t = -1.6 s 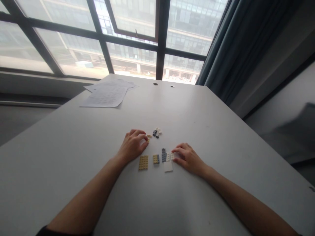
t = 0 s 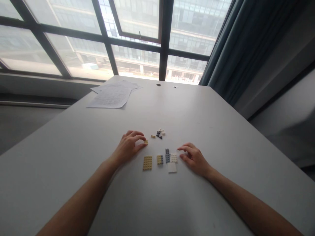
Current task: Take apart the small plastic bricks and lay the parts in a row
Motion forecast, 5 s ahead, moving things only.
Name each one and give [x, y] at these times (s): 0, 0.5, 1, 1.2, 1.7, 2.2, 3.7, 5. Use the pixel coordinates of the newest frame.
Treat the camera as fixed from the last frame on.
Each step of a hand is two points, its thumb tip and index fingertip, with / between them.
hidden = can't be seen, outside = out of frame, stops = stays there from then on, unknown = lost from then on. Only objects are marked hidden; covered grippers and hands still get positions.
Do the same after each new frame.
small tan brick: [146, 142] [135, 159] [135, 160] [134, 160] [134, 160] [134, 159] [140, 161] [139, 160]
thin tan brick: [153, 136] [151, 136] [144, 142] [144, 146] [145, 149] [138, 156] [140, 158] hidden
small white brick: [164, 133] [164, 133] [164, 133] [164, 133] [164, 133] [164, 133] [164, 133] [176, 148]
left hand: [146, 144]/[146, 142] [134, 161]/[135, 157] [134, 161]/[136, 158] [134, 161]/[136, 158] [133, 162]/[135, 158] [133, 160]/[134, 157] [140, 162]/[142, 158] [142, 151]/[144, 148]
right hand: [182, 155]/[178, 151] [154, 138]/[151, 138] [145, 141]/[142, 142] [146, 146]/[144, 147] [147, 148]/[144, 148] [140, 155]/[138, 155] [181, 148]/[178, 147] [177, 148]/[176, 149]

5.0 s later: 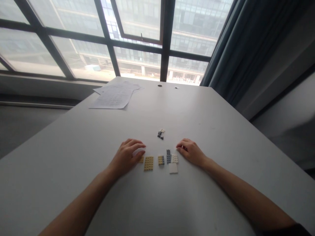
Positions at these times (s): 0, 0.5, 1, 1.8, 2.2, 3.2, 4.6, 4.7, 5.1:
small dark gray piece: [162, 138] [162, 138] [162, 138] [162, 138] [161, 138] [167, 136] [162, 150] stops
small dark gray piece: [159, 136] [159, 136] [159, 136] [159, 136] [159, 136] [158, 135] [159, 150] stops
small white brick: [177, 148] [175, 153] stops
left hand: [144, 151]/[145, 148] [143, 152]/[146, 149] [151, 139]/[153, 136] [157, 137]/[159, 133] [158, 138]/[159, 139] [157, 136]/[158, 136] [158, 150]/[157, 152] stops
right hand: [179, 148]/[177, 149] [176, 152]/[175, 154] [180, 144]/[178, 146] [172, 142]/[170, 140] [163, 138]/[163, 138] [169, 136]/[168, 138] [163, 147]/[163, 149] stops

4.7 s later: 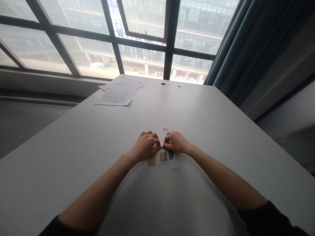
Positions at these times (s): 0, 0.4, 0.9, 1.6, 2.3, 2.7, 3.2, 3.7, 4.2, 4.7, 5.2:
small black brick: [162, 130] [162, 130] [162, 130] [162, 130] [162, 130] [152, 135] [152, 137] [151, 137] [152, 136] [161, 141] [164, 144]
small white piece: [165, 128] [165, 128] [165, 128] [165, 128] [165, 128] [170, 134] [178, 141] [177, 144] stops
left hand: [160, 147]/[160, 148] [160, 147]/[160, 149] [161, 148]/[160, 149] [161, 148]/[160, 149] [146, 136]/[148, 132] [151, 138]/[153, 135] [150, 139]/[152, 136] [151, 139]/[152, 136] [152, 137]/[151, 136] [159, 138]/[161, 138] [165, 142]/[165, 144]
right hand: [165, 145]/[165, 146] [165, 145]/[165, 147] [165, 146]/[165, 148] [164, 146]/[166, 148] [170, 129]/[166, 123] [171, 135]/[170, 133] [179, 142]/[180, 142] [178, 143]/[177, 145] [179, 141]/[178, 142] stops

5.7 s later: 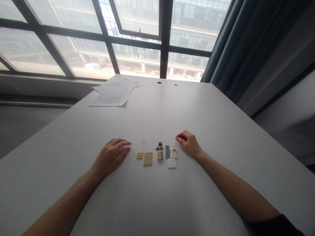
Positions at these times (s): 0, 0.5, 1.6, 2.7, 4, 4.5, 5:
tan and gray brick block: [160, 156] [160, 156] [160, 156] [172, 159] hidden [204, 151] [204, 151]
gray studded plate: [168, 155] [168, 155] [214, 151] stops
small white piece: [173, 144] [173, 144] [173, 144] [173, 144] [174, 143] [213, 139] [217, 142]
small white brick: [174, 149] [174, 149] [174, 149] [174, 149] [174, 148] [215, 142] [219, 146]
left hand: [129, 149]/[131, 145] [131, 163]/[133, 153] [131, 164]/[134, 153] stops
right hand: [177, 138]/[176, 139] [176, 167]/[177, 151] [215, 180]/[216, 155] [170, 198]/[170, 162] [182, 162]/[172, 149] [220, 147]/[212, 141] [228, 151]/[218, 144]

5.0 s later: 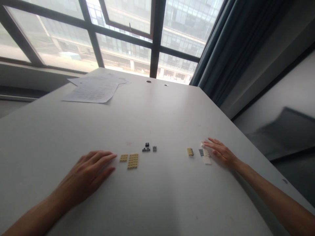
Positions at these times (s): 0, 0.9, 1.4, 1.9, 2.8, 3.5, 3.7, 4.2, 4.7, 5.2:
small gray plate: [155, 149] [155, 149] [155, 149] [159, 147] [197, 144] stops
small dark gray piece: [144, 150] [144, 150] [144, 150] [144, 150] [144, 150] [144, 151] [146, 151] [187, 143] stops
right hand: [213, 151]/[204, 144] [205, 145]/[205, 147] [181, 155]/[179, 148] [154, 162]/[157, 149] [197, 148]/[196, 144] [135, 170]/[144, 151] [139, 171]/[146, 152] [187, 149]/[187, 143] [184, 146]/[185, 140] [147, 153]/[150, 146]

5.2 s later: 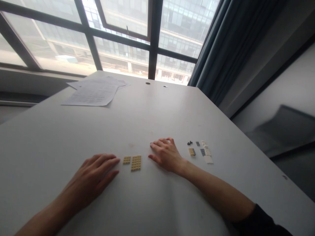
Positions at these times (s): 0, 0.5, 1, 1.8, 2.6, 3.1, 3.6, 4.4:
large tan brick group: [136, 163] [136, 163] [136, 163] [139, 165] [186, 151] stops
small tan brick: [127, 162] [127, 162] [127, 162] hidden [179, 149] stops
thin tan brick: [127, 158] [127, 158] [127, 158] hidden [179, 146] stops
small black brick: [151, 145] [196, 138] stops
left hand: [116, 174]/[119, 162] [116, 174]/[119, 162] [116, 174]/[120, 162] [134, 196]/[143, 161] [183, 163]/[178, 139] outside/[143, 178] outside/[148, 181] [122, 179]/[126, 168]
right hand: [149, 155]/[151, 147] [201, 140]/[196, 139] [196, 147]/[191, 144] [183, 168]/[176, 160] [216, 155]/[212, 148] outside/[163, 184] unknown

